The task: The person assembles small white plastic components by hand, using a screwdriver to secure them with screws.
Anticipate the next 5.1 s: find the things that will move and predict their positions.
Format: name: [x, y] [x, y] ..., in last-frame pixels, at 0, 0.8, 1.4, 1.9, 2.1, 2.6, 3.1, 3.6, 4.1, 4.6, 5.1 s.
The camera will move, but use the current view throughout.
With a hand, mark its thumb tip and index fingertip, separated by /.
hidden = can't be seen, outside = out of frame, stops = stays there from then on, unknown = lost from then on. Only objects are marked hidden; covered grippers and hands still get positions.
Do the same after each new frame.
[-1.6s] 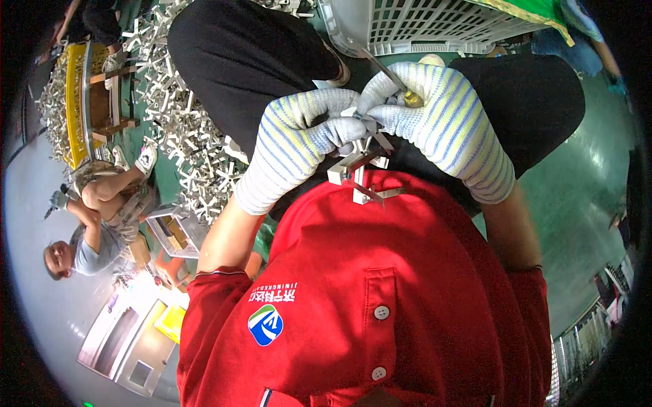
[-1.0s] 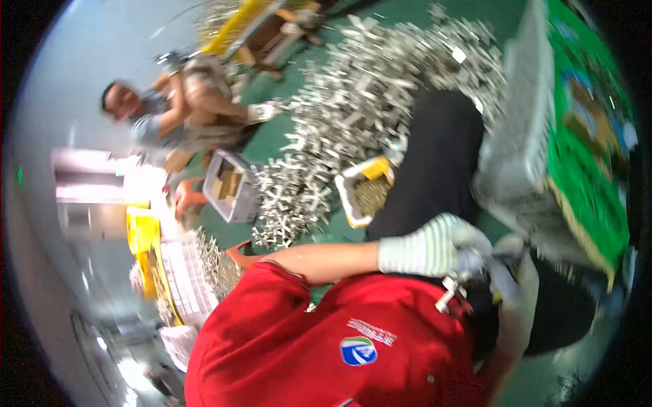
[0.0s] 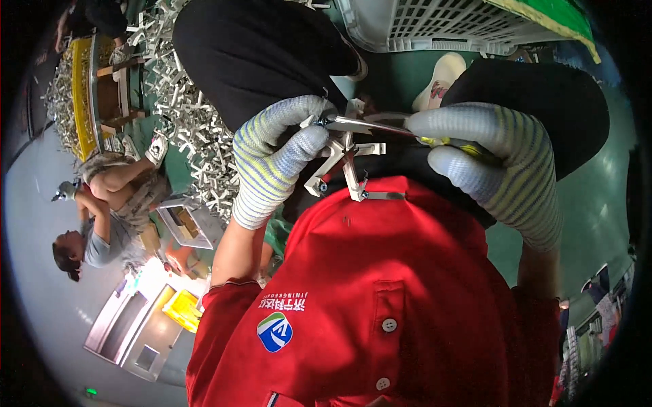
white five-armed plastic frame: [344, 153] [354, 167] [366, 189] [365, 182] [364, 179] [363, 185] [360, 185] [358, 184] [360, 186] [359, 183] [367, 194]
yellow-handled screwdriver: [418, 136] [413, 151] [413, 143] [413, 138] [414, 135] [418, 145] [418, 146] [415, 142] [413, 144] [398, 147] [405, 147]
thin metal strip with screw: [346, 127] [363, 146] hidden hidden hidden hidden hidden hidden hidden hidden hidden
left hand: [320, 132]/[319, 112] [342, 146]/[341, 123] [381, 151]/[380, 137] [385, 142]/[385, 136] [382, 141]/[382, 135] [380, 143]/[383, 138] [377, 146]/[383, 136] [374, 144]/[377, 137] [378, 147]/[382, 140] [375, 144]/[377, 135] [378, 153]/[381, 143]
right hand: [441, 160]/[426, 127] [439, 170]/[427, 147] [448, 154]/[435, 150] [436, 140]/[426, 121] [426, 122]/[423, 132] [438, 155]/[428, 128] [437, 141]/[427, 121] [424, 117]/[420, 127] [427, 149]/[421, 132] [429, 160]/[409, 135] [434, 154]/[428, 145]

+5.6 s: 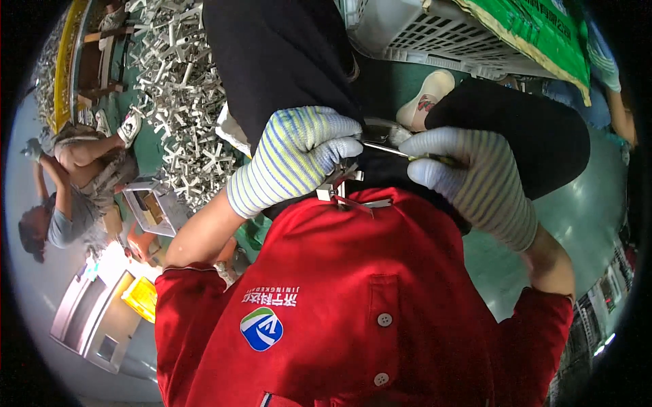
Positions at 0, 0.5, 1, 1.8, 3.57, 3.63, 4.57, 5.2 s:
white five-armed plastic frame: [340, 179] [344, 178] [346, 176] [346, 181] [398, 123] [390, 121] [376, 109] [386, 93]
yellow-handled screwdriver: [412, 156] [394, 156] [400, 161] [409, 159] [424, 72] [410, 73] [428, 61] [445, 55]
thin metal strip with screw: hidden [367, 139] [353, 146] [363, 144] [381, 123] [378, 112] [354, 117] hidden
left hand: [353, 152]/[351, 138] [351, 149]/[350, 139] [343, 161]/[352, 141] [350, 160]/[350, 143] [375, 132]/[371, 103] [370, 128]/[366, 92] [346, 123]/[349, 93] [251, 89]/[262, 57]
right hand: [419, 168]/[410, 143] [413, 179]/[408, 155] [414, 169]/[403, 171] [416, 174]/[417, 152] [421, 81]/[407, 75] [412, 87]/[401, 81] [412, 82]/[404, 70] [430, 72]/[423, 57]

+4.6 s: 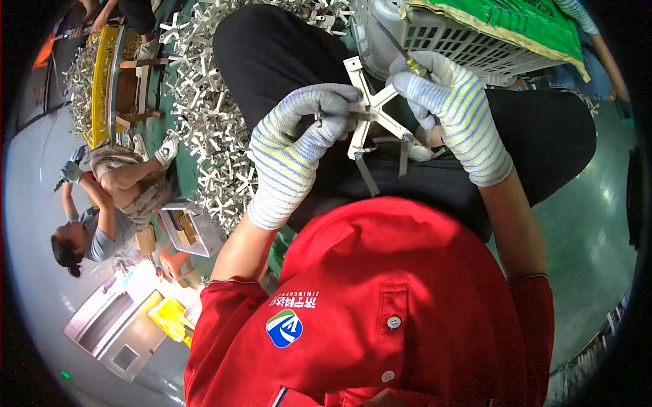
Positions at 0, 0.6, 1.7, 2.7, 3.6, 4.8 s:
white five-armed plastic frame: [369, 109] [379, 97] [384, 87] [377, 149] [375, 178] [331, 154]
yellow-handled screwdriver: [411, 62] [425, 54] [508, 10] [433, 79] [423, 97] [381, 149]
thin metal strip with screw: hidden hidden hidden [406, 137] [403, 151] [334, 138]
left hand: [341, 120]/[343, 97] [261, 94]/[272, 73] [386, 104]/[384, 82] [372, 118]/[379, 104] [378, 139]/[383, 123] [320, 152]/[313, 130]
right hand: [398, 82]/[394, 76] [412, 71]/[408, 61] [497, 9]/[504, 6] [402, 111]/[398, 99] [392, 124]/[385, 108] [400, 163]/[385, 142]

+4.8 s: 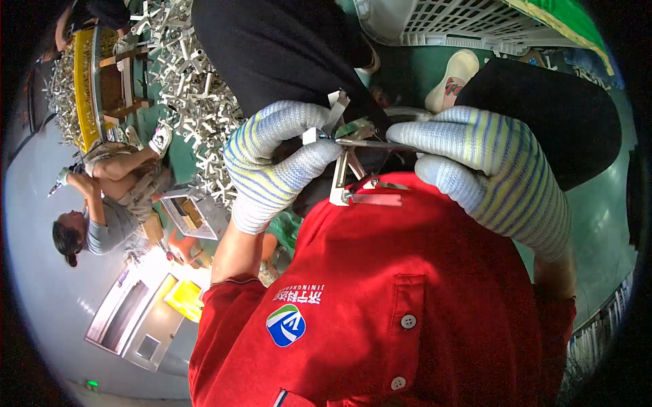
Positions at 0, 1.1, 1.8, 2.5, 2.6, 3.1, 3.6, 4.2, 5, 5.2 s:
white five-armed plastic frame: [344, 151] [351, 176] [353, 180] [355, 183] [355, 178] [355, 185] [356, 179] stops
yellow-handled screwdriver: [407, 148] [416, 138] [431, 129] [444, 144] [441, 136] [411, 145] [445, 124] [421, 130] [407, 134] [430, 134]
thin metal strip with screw: [346, 130] [372, 125] hidden hidden hidden hidden hidden hidden hidden hidden
left hand: [331, 149]/[319, 121] [354, 144]/[352, 130] [362, 138]/[362, 123] [364, 140]/[366, 127] [362, 134]/[365, 122] [367, 139]/[371, 127] [362, 129]/[365, 118] [367, 131]/[370, 123] stops
right hand: [431, 167]/[411, 137] [430, 160]/[411, 118] [430, 119]/[422, 127] [431, 137]/[436, 143] [436, 122]/[435, 130] [435, 155]/[420, 136] [441, 112]/[420, 104] [421, 145]/[418, 119] [417, 129]/[414, 112] [418, 111]/[425, 130]

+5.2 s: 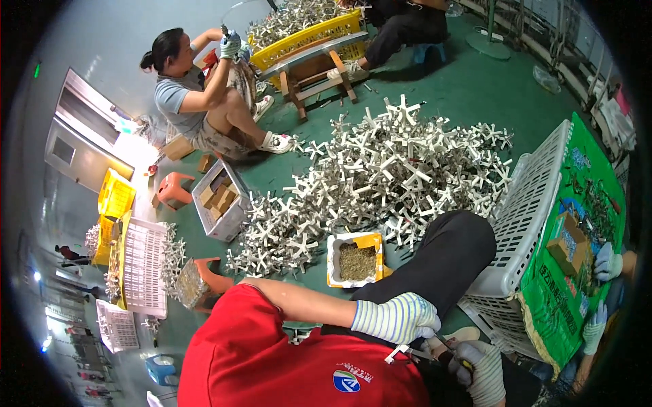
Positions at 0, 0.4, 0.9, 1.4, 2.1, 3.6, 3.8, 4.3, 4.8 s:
white five-armed plastic frame: [400, 349] [402, 348] [402, 352] [402, 349] [399, 345] [436, 343] [441, 346] [457, 353] [475, 347]
yellow-handled screwdriver: [456, 356] [451, 356] [456, 352] [452, 350] [450, 353] [470, 330] [472, 324] [477, 335] [510, 343]
left hand: [431, 334]/[433, 332] [433, 334]/[432, 332] [431, 334]/[434, 332] [431, 333]/[432, 331] [430, 332]/[431, 328] [431, 335]/[439, 330] [430, 347]/[439, 345] [455, 344]/[478, 321] [461, 340]/[470, 331]
right hand: [464, 346]/[453, 353] [449, 360]/[451, 350] [466, 356]/[468, 347] [459, 353]/[454, 363] [449, 361]/[450, 356] [467, 338]/[460, 330] [465, 334]/[462, 326] [472, 344]/[482, 331] [505, 340]/[513, 336]

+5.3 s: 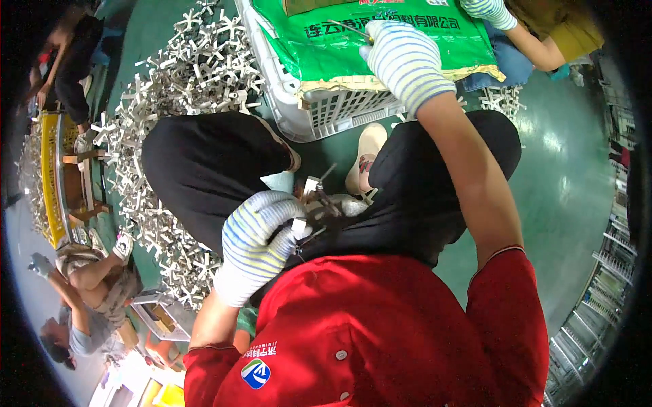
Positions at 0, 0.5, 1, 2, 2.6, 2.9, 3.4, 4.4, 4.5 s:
white five-armed plastic frame: [307, 209] [299, 226] [299, 244] [301, 271] [304, 274] [300, 275] [293, 276] stops
yellow-handled screwdriver: [367, 37] [361, 90] [349, 189] [320, 211] [317, 213] [309, 213] [328, 211] [321, 251] [320, 250]
thin metal strip with screw: hidden hidden [325, 221] [307, 244] [306, 236] [292, 235] [293, 259] stops
left hand: [307, 228]/[302, 215] [303, 227]/[296, 208] [294, 243]/[289, 222] [299, 254]/[293, 230] [302, 262]/[294, 239] [291, 257]/[289, 241] [281, 265]/[278, 248] [284, 259]/[282, 242] [283, 259]/[281, 241]
right hand: [365, 46]/[374, 36] [371, 38]/[377, 42] [324, 218]/[321, 207] [302, 238]/[297, 230] [301, 245]/[296, 234] [293, 247]/[288, 233] [348, 230]/[328, 201] [350, 263]/[333, 249] [351, 263]/[331, 250]

